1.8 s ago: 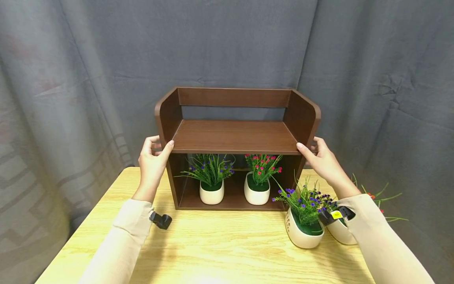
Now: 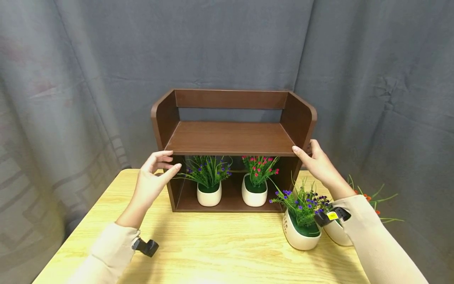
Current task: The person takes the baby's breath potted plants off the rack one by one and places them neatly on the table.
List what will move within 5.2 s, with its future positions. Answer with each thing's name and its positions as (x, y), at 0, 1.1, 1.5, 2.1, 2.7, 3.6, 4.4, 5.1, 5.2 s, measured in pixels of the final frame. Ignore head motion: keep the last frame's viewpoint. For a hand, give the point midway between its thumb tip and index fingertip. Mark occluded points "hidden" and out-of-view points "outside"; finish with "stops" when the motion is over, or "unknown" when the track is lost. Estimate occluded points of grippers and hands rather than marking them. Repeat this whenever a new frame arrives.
left hand: (176, 159) (218, 186) (230, 196) (241, 198) (250, 191) (258, 186) (258, 187) stops

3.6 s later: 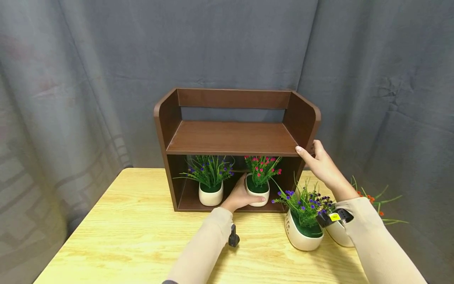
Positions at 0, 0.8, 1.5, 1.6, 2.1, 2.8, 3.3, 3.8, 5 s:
pink-flowered plant in white pot: (258, 184) (258, 184) (256, 185) (256, 186) (252, 186) (251, 190) (252, 198) (254, 204) (258, 213)
left hand: (260, 186) (260, 187) (257, 188) (257, 187) (254, 189) (251, 195) (252, 203) (254, 211) (257, 222)

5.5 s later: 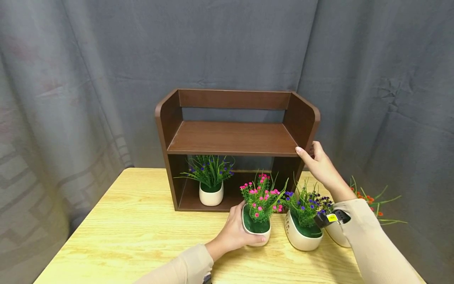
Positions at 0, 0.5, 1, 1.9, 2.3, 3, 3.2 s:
left hand: (257, 221) (249, 215) (229, 202) (209, 197) (205, 195) (210, 189) (213, 187)

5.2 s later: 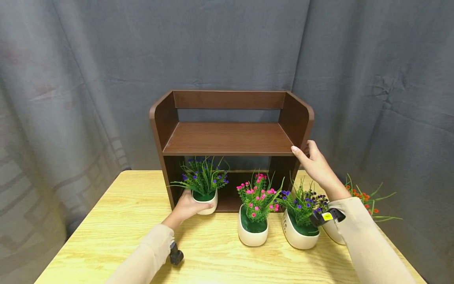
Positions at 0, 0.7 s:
left hand: (209, 196) (207, 205)

